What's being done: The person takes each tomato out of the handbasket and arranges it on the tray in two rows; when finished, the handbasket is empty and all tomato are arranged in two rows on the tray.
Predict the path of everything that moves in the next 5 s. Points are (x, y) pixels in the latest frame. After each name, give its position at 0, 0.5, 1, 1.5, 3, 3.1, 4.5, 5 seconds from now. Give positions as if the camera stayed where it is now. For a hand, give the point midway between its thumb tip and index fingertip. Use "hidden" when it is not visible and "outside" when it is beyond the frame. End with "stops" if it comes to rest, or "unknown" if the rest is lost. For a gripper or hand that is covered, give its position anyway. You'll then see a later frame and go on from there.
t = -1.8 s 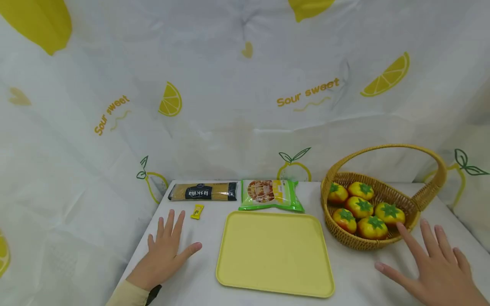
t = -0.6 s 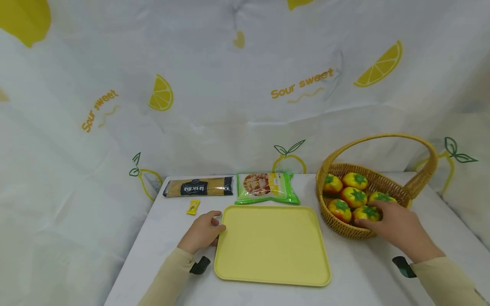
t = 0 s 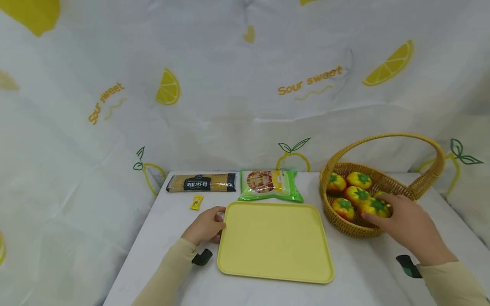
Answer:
yellow-red tomato: (374, 210) (342, 200) (278, 205) (253, 211) (245, 216) stops
right hand: (378, 208) (345, 200) (281, 204) (255, 208) (251, 209) (262, 206) (391, 202) (394, 202)

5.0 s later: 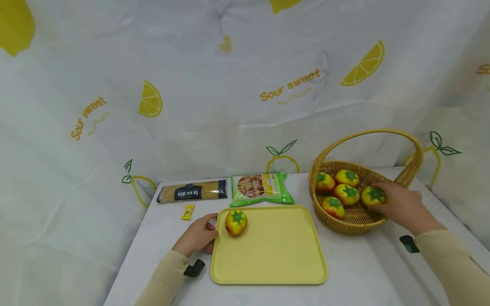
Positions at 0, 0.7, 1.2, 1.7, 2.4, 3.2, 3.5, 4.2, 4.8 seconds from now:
yellow-red tomato: (374, 197) (346, 196) (301, 204) (271, 212) (263, 220) stops
right hand: (381, 197) (350, 196) (304, 203) (275, 213) (267, 221) (267, 219) (268, 218) (336, 195) (356, 191)

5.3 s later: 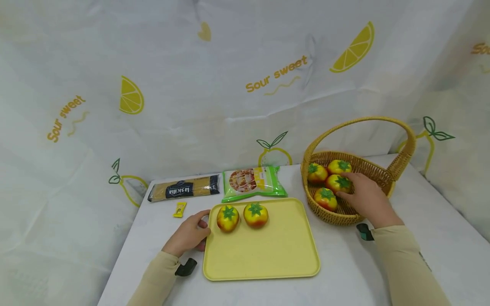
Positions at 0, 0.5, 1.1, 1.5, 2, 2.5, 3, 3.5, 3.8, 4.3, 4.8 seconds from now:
yellow-red tomato: (339, 184) (340, 185) (346, 184) (338, 183) (303, 198) (286, 212) (285, 214) stops
right hand: (347, 185) (347, 185) (354, 184) (344, 185) (309, 200) (292, 213) (290, 215) (289, 215) (289, 215) (304, 202) (329, 191)

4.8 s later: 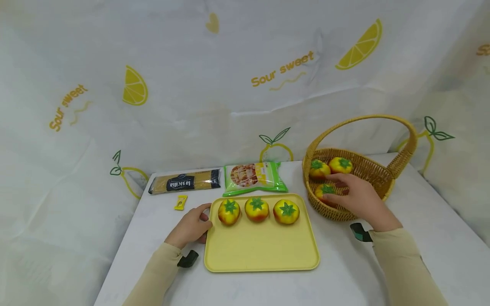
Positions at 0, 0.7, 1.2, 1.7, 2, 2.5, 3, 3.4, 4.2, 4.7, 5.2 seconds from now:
yellow-red tomato: (326, 193) (326, 194) (330, 191) (329, 187) (308, 193) (257, 220) (232, 243) stops
right hand: (330, 188) (330, 193) (335, 189) (334, 186) (312, 192) (260, 220) (233, 244) (231, 244) (229, 244) (234, 238) (310, 197)

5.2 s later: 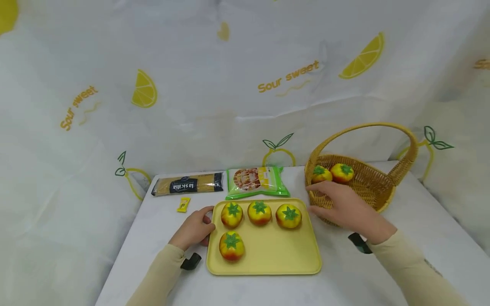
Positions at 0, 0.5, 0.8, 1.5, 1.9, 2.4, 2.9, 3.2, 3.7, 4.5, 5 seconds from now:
yellow-red tomato: (342, 173) (342, 173) (342, 173) (341, 174) (349, 174) (334, 193) (284, 227) (268, 238) (264, 240) stops
right hand: (313, 201) (346, 170) (351, 169) (350, 173) (358, 175) (340, 195) (291, 227) (274, 240) (270, 243) (269, 245) (275, 238)

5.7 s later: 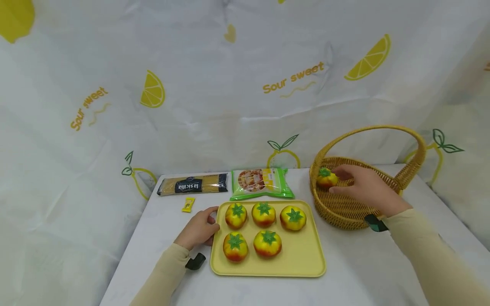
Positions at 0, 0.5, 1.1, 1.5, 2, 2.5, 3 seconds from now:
yellow-red tomato: (327, 179) (327, 177) (326, 176) (335, 179) (338, 190) (318, 215) (305, 240)
right hand: (336, 182) (335, 176) (331, 176) (339, 178) (341, 190) (322, 215) (309, 241)

